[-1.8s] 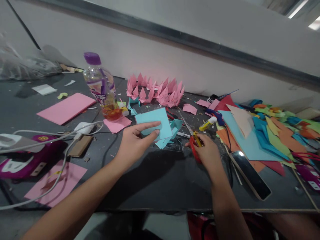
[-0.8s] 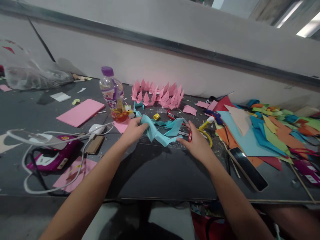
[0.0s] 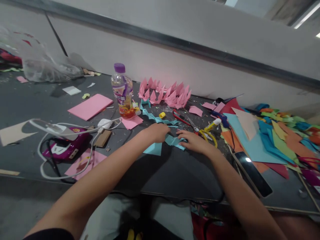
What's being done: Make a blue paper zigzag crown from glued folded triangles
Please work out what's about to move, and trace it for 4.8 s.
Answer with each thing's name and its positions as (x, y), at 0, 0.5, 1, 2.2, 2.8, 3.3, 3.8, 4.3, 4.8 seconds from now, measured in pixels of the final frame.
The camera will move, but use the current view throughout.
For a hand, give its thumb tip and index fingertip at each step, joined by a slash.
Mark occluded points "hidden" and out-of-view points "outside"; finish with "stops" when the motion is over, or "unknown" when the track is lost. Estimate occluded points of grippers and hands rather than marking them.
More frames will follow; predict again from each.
light blue paper square: hidden hidden (171, 156) (151, 189) (178, 129) (175, 133) (175, 135) (175, 136) (175, 138)
light blue paper scraps: (174, 141) (176, 142) (191, 135) hidden hidden hidden hidden hidden hidden
left hand: (161, 138)/(169, 136) (163, 139)/(168, 140) (184, 135)/(188, 131) (146, 202)/(163, 196) (176, 141)/(170, 119) (174, 139)/(170, 126) (174, 137)/(174, 136) (174, 138)/(173, 137) (172, 138)/(172, 139)
right hand: (180, 144)/(176, 143) (181, 144)/(179, 142) (193, 136)/(194, 137) unknown

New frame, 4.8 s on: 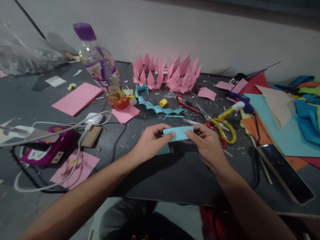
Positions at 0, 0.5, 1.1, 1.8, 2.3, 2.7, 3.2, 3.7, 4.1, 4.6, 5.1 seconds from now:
light blue paper square: (178, 134) (183, 152) (183, 154) (181, 156) (183, 153) (186, 150) (183, 158) stops
left hand: (175, 134)/(175, 135) (174, 156)/(178, 155) (175, 163)/(178, 155) (174, 168)/(180, 156) (176, 160)/(175, 156) (181, 153)/(180, 154) (174, 147)/(170, 150) (175, 152)/(173, 153) (177, 157)/(176, 156) (178, 159)/(177, 159) (178, 161)/(178, 159)
right hand: (184, 131)/(184, 131) (186, 151)/(187, 153) (180, 166)/(178, 164) (191, 158)/(190, 152) (185, 159)/(187, 154) (191, 153)/(193, 143) (189, 151)/(188, 145) (189, 151)/(187, 148) (189, 152)/(183, 149) (191, 158)/(182, 153) (190, 159)/(182, 154)

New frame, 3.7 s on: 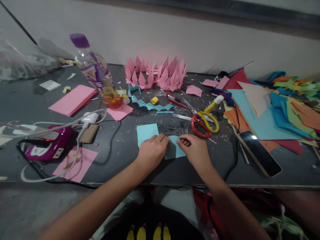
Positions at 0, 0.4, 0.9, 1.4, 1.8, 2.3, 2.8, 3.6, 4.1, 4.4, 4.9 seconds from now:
light blue paper square: (173, 147) (174, 147) (174, 148) (174, 148) (174, 148) (175, 150) (174, 147) (174, 149) (175, 145) (175, 141) (174, 141)
left hand: (167, 143)/(165, 145) (168, 147)/(167, 147) (169, 149)/(168, 149) (169, 150)/(169, 149) (169, 150)/(169, 150) (169, 150)/(172, 146) (178, 168)/(174, 147) (178, 174)/(172, 148) (170, 157)/(168, 147) (171, 148)/(170, 148) (168, 148)/(169, 149)
right hand: (178, 142)/(177, 139) (178, 142)/(173, 140) (180, 147)/(172, 144) (179, 147)/(172, 145) (179, 148)/(173, 146) (179, 148)/(172, 146) (177, 147)/(173, 146) (175, 144)/(169, 139) (175, 160)/(171, 140) (179, 153)/(176, 153) (179, 153)/(175, 153)

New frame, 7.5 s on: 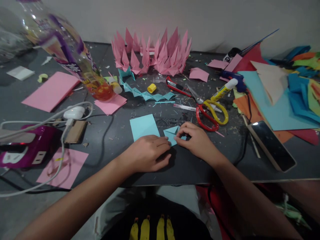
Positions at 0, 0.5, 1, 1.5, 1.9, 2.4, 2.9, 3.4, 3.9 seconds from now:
left hand: (171, 156)/(170, 153) (169, 145)/(172, 142) (169, 155)/(171, 144) (168, 155)/(171, 146) (164, 154)/(170, 147) (164, 157)/(169, 151) (167, 157)/(169, 151) (169, 159)/(170, 152) (169, 158)/(169, 155)
right hand: (176, 138)/(178, 140) (179, 147)/(181, 147) (182, 146)/(175, 147) (182, 147)/(178, 149) (179, 157)/(179, 150) (177, 140)/(179, 144) (177, 139)/(179, 142) stops

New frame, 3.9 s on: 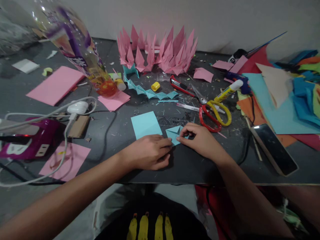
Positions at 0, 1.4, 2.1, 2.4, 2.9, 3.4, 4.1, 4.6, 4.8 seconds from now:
light blue paper square: (175, 135) (176, 135) (178, 135) (178, 134) (178, 136) (177, 139) stops
left hand: (171, 156)/(171, 154) (171, 158)/(172, 151) (173, 144)/(177, 137) (175, 148)/(173, 143) (170, 146)/(175, 145) (173, 143)/(173, 141) (173, 144)/(171, 140) (172, 144)/(173, 138) (171, 145)/(178, 138)
right hand: (178, 138)/(181, 140) (182, 141)/(185, 141) (188, 139)/(184, 138) (184, 133)/(186, 129) (181, 132)/(178, 127) (182, 135)/(175, 135) (181, 140)/(174, 138) (184, 139)/(179, 139) (185, 140)/(179, 140)

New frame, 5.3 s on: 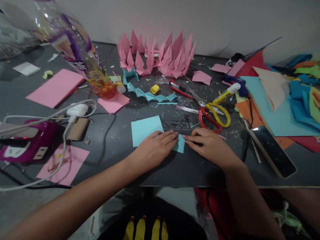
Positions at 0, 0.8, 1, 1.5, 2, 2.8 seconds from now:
left hand: (170, 146)/(178, 140) (171, 145)/(174, 131) (171, 145)/(173, 134) (171, 145)/(174, 136) stops
right hand: (187, 141)/(181, 139) (183, 142)/(179, 134) (184, 142)/(178, 134) (183, 142)/(176, 134) (183, 144)/(172, 137) (174, 161)/(174, 134)

